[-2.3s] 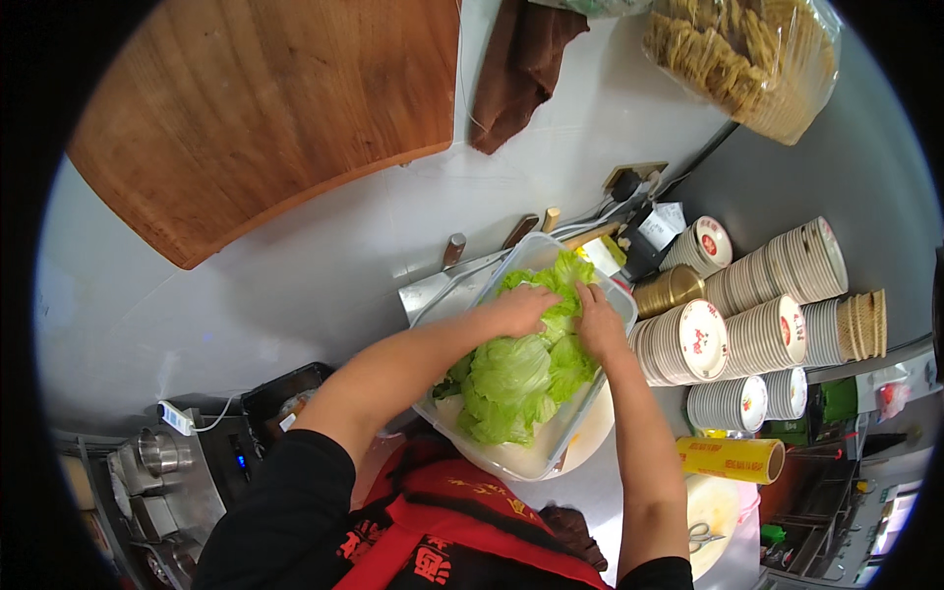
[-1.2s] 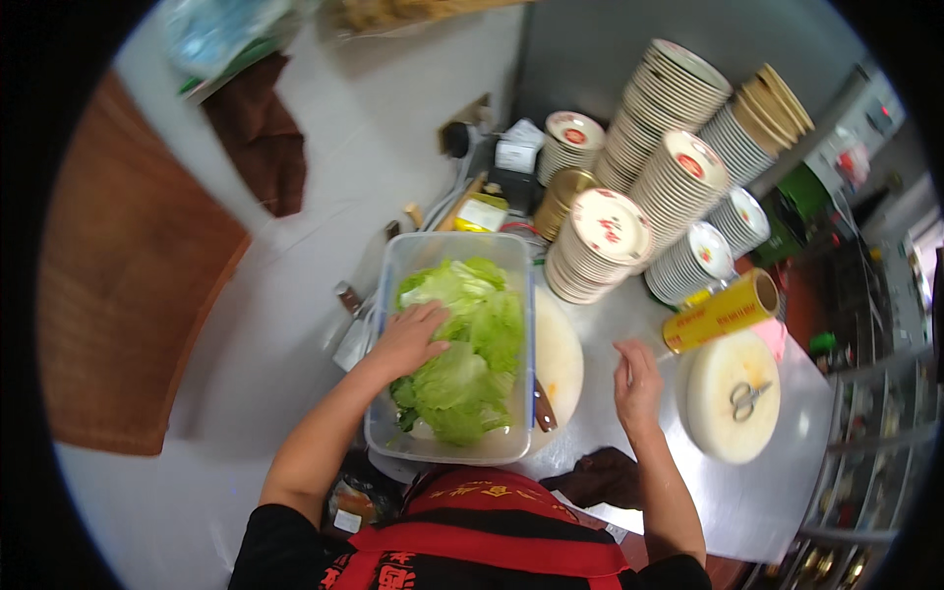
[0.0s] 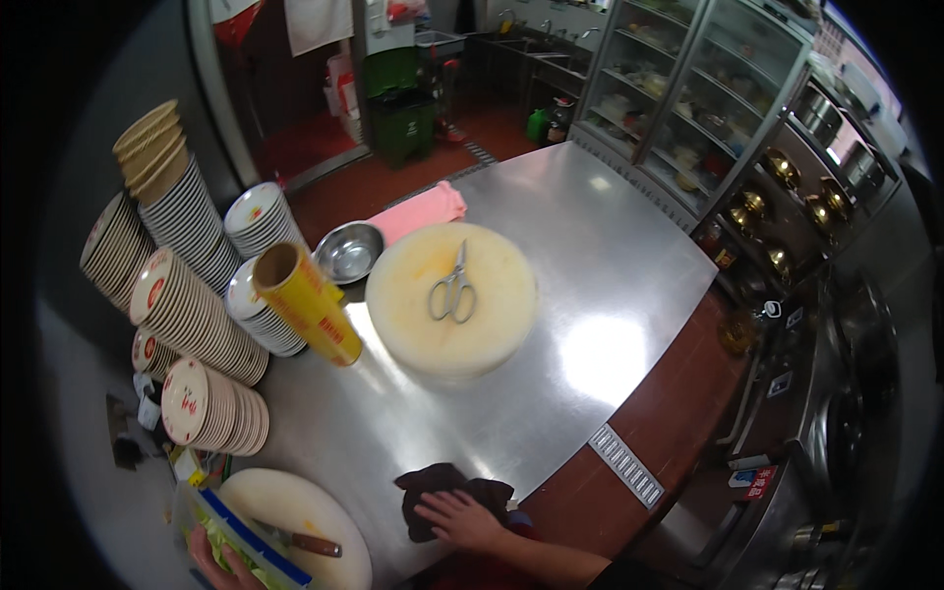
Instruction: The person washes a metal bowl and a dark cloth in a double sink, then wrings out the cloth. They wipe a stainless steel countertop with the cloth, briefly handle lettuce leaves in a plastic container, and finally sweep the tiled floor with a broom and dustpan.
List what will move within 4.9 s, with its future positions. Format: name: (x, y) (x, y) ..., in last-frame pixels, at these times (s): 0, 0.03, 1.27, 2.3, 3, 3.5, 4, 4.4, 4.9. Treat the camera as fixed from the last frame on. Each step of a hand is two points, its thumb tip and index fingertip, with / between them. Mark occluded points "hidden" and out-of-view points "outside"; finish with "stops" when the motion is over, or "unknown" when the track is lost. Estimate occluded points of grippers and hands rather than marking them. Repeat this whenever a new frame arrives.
left hand: (226, 525)/(213, 513) (231, 521)/(219, 509) (691, 364)/(685, 362) (682, 331)/(674, 324) (757, 285)/(756, 281) (803, 300)/(804, 300) (775, 296)/(767, 296) (735, 252)/(727, 258) (652, 180)/(645, 180)
right hand: (438, 530)/(419, 506) (449, 517)/(433, 492) (683, 308)/(672, 302) (798, 396)/(799, 389) unknown

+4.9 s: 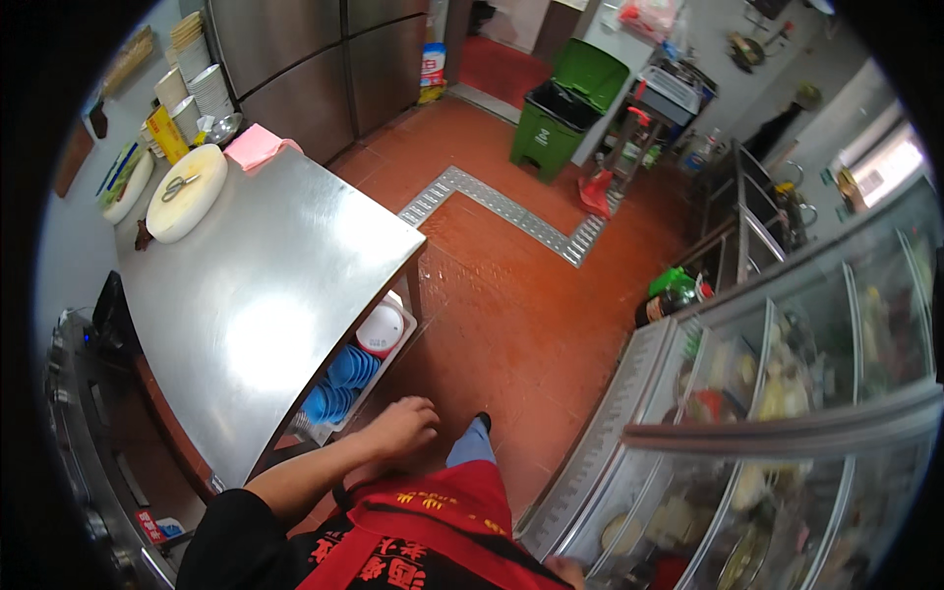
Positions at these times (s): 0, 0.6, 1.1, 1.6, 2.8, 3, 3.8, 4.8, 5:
red broom: (602, 192) (602, 192) (602, 192) (597, 187) (556, 195) (535, 182) (469, 138) (453, 118) (400, 142)
red long-handled dustpan: (594, 196) (594, 196) (594, 196) (595, 192) (507, 245) (512, 251) (512, 246) (493, 264) (492, 260)
left hand: (430, 432)/(433, 419) (482, 241)/(476, 233) (599, 151)/(598, 157) (626, 155)/(630, 159) (559, 223)/(566, 218) (557, 236)/(563, 228) (560, 212)/(554, 228) (569, 221)/(572, 219) (564, 216)/(566, 215)
right hand: (549, 554)/(549, 558) (652, 190)/(651, 193) (667, 125)/(665, 127) (630, 131)/(628, 135) (615, 168)/(613, 168) (582, 178)/(580, 178) (520, 128)/(514, 127) (479, 112)/(476, 112) (450, 125)/(440, 125)

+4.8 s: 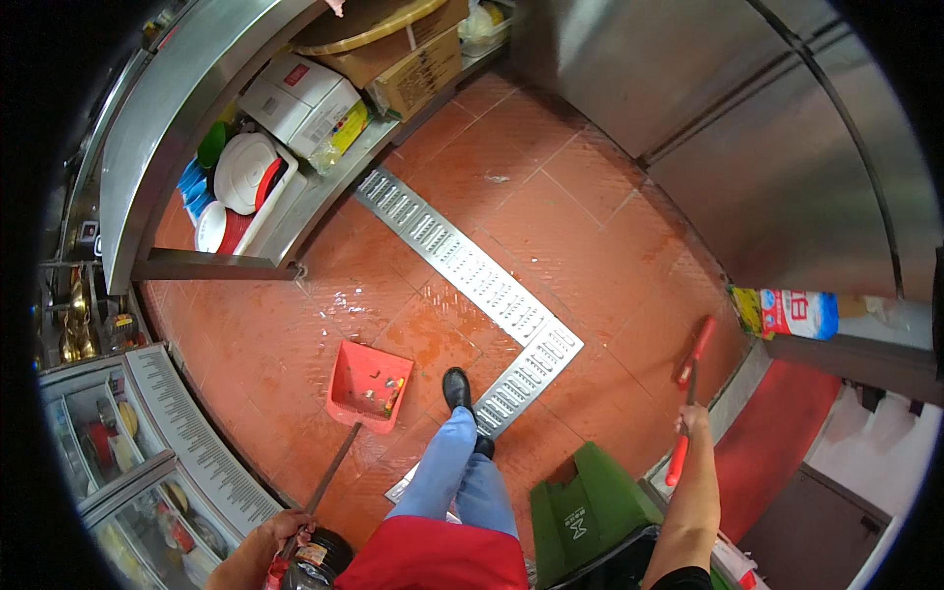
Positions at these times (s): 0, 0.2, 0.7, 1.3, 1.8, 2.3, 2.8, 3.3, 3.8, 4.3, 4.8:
red broom: (698, 351) (653, 246) (465, 182) (363, 260) (435, 154) (367, 305) (396, 340) (397, 344) (331, 299) (280, 309) (396, 426)
red long-handled dustpan: (369, 386) (370, 380) (352, 369) (350, 411) (357, 426) (365, 431) (353, 450) (356, 463) (356, 466) (383, 463) (393, 469)
left hand: (310, 517)/(310, 522) (314, 514)/(314, 517) (336, 529)/(333, 531) (407, 562)/(408, 564) (423, 563)/(424, 560) (414, 550)/(412, 548) (404, 549)/(404, 552) (420, 549)/(419, 551) (440, 533)/(446, 535) (491, 522)/(493, 521) (495, 488)/(497, 493)
right hand: (679, 408)/(681, 402) (647, 351)/(656, 328) (595, 344)/(589, 304) (484, 311)/(468, 285) (510, 220)/(505, 199) (525, 373)/(499, 343) (486, 459)/(483, 424) (480, 456)/(477, 429) (414, 339)/(400, 314) (308, 306)/(310, 296) (415, 375)/(407, 367)

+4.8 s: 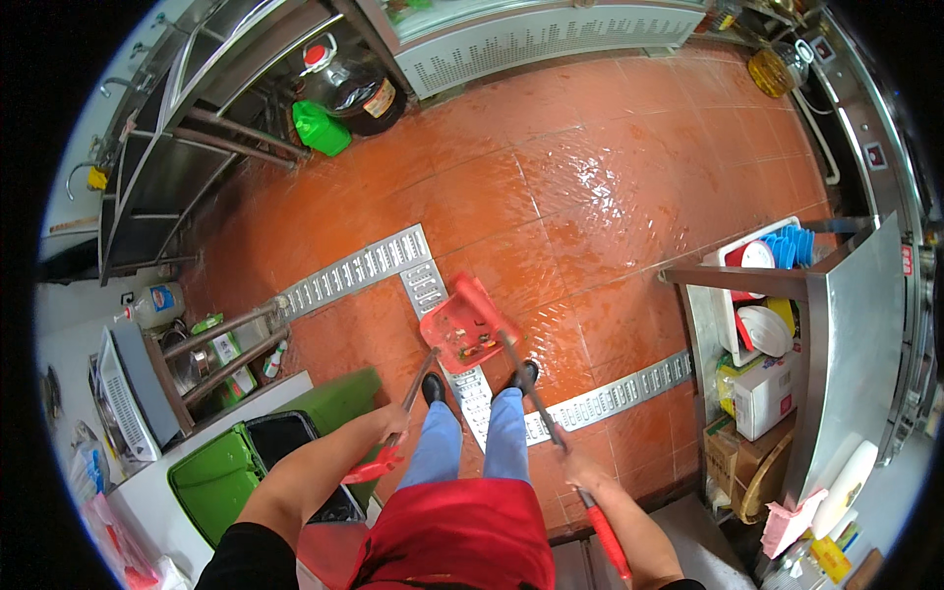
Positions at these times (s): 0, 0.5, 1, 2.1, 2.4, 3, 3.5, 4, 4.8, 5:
red broom: (487, 310) (507, 299) (600, 314) (413, 324) (499, 231) (598, 106) (681, 127) (742, 125) (771, 120) (795, 147)
red long-handled dustpan: (462, 330) (455, 329) (424, 337) (394, 332) (420, 270) (479, 134) hidden hidden hidden hidden
left hand: (412, 421)/(407, 424) (419, 422)/(419, 428) (371, 420)/(373, 425) (361, 400)/(366, 402) (362, 362)/(357, 365) (378, 256)/(381, 256) unknown
right hand: (555, 447)/(558, 425) (582, 416)/(578, 389) (600, 437)/(613, 417) (459, 458)/(468, 429) (522, 418)/(539, 388) (551, 197)/(564, 196) (675, 229)/(685, 214) (714, 162)/(716, 168) (745, 145)/(749, 152) (771, 175)/(770, 181)

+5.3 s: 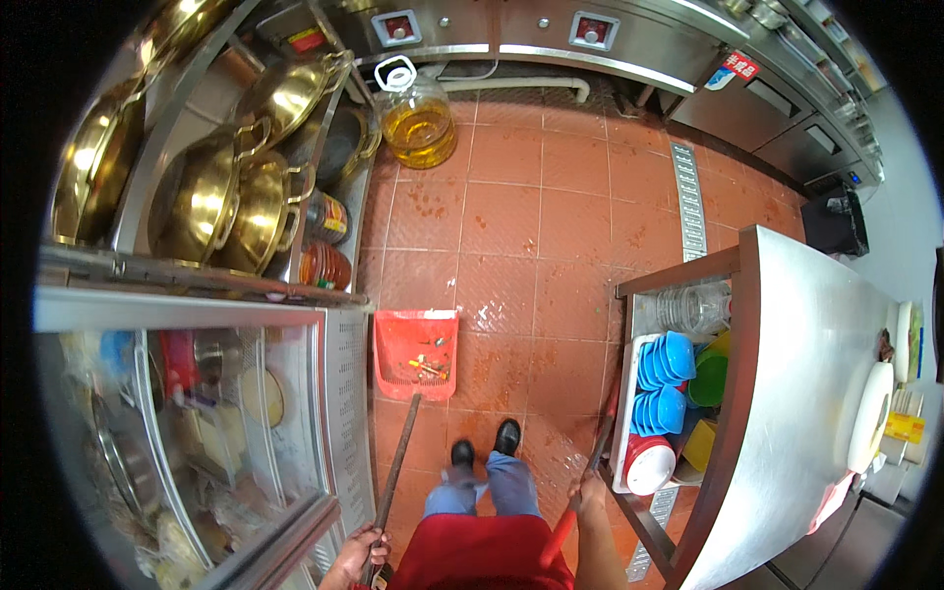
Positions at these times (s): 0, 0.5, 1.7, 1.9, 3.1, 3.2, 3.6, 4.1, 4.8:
red broom: (611, 406) (587, 245) (577, 195) (483, 169) (572, 77) (589, 85) (692, 117) (693, 156) (722, 145)
red long-handled dustpan: hidden (437, 226) (411, 238) (409, 249) (518, 119) (524, 115) (565, 109) (596, 96) (673, 121)
right hand: (590, 467)/(586, 463) (567, 308)/(562, 311) (598, 307)/(601, 298) (532, 276)/(532, 273) (604, 125)/(608, 129) (623, 134)/(627, 138) (703, 169)/(699, 172) (708, 205)/(706, 207) (733, 190)/(729, 190)

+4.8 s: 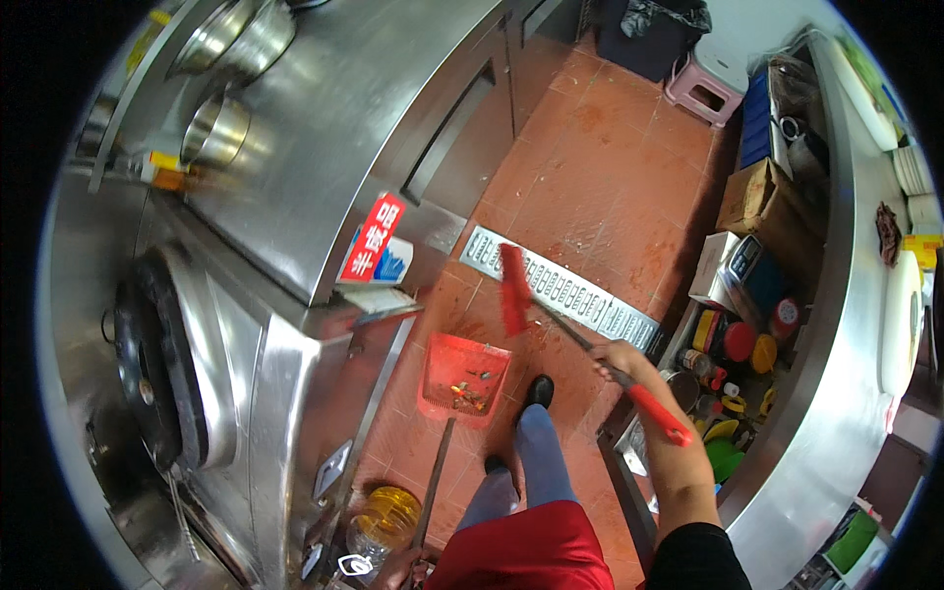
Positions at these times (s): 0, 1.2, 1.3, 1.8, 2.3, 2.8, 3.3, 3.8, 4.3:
red broom: (513, 289) (648, 190) (675, 204) (670, 147) (723, 130) (618, 57) (603, 69) (618, 48) (638, 111)
red long-handled dustpan: (463, 381) (518, 226) (518, 221) (533, 204) (564, 197) (564, 193) (549, 202) (561, 192) (564, 194)
left hand: (421, 544)/(425, 541) (431, 374)/(432, 372) (433, 369)/(434, 368) (480, 345)/(476, 343) (493, 333)/(501, 334) (529, 324)/(523, 331) (545, 331)/(538, 337) (546, 331)/(539, 334) (546, 323)/(535, 325)
right hand: (589, 352)/(585, 352) (626, 310)/(632, 302) (644, 312)/(653, 305) (670, 237)/(676, 233) (703, 182)/(715, 180) (711, 154)/(702, 135) (682, 141)/(672, 125) (695, 112)/(688, 104) (735, 192)/(728, 178)

